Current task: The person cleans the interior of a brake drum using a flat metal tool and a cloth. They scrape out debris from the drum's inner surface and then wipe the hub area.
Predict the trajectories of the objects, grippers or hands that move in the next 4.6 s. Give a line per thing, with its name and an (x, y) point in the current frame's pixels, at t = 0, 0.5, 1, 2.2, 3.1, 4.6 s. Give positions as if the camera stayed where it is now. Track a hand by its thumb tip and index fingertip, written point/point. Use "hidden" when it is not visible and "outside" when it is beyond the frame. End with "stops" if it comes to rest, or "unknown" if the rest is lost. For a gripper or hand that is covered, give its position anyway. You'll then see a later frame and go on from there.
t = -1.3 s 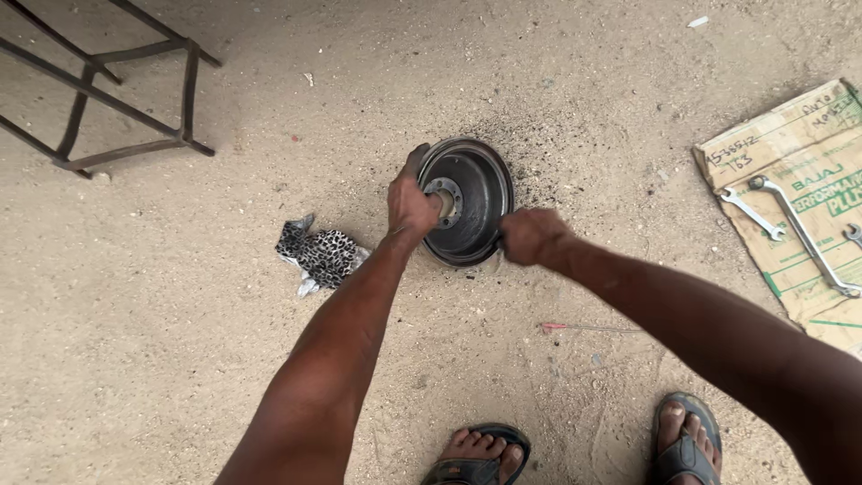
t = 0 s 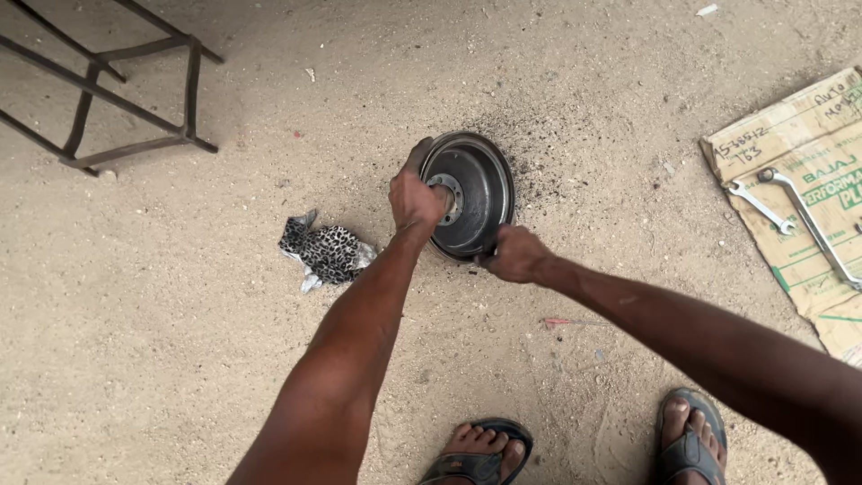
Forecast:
small flat metal scraper: (482, 259) (490, 247) (500, 240) hidden hidden hidden
left hand: (429, 194)/(423, 142) (437, 184)/(421, 131) (424, 195)/(412, 146) (384, 145)/(406, 166) (398, 136)/(420, 158) (417, 129)/(426, 145)
right hand: (482, 253)/(476, 254) (477, 246)/(476, 244) (488, 249)/(488, 248) (417, 211)/(428, 224) (426, 169)/(429, 188) (440, 243)/(443, 245)

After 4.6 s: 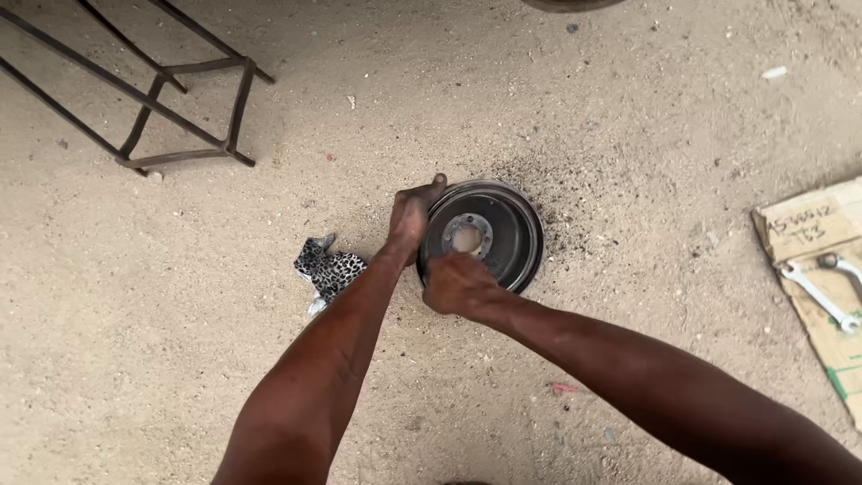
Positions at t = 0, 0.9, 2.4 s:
dark metal brake drum: (480, 241) (477, 244) (480, 259)
left hand: (438, 175)/(448, 189) (447, 207)/(443, 204) (413, 259)/(390, 258)
right hand: (447, 291)/(450, 293) (457, 304)/(459, 305) (434, 304)/(456, 302)

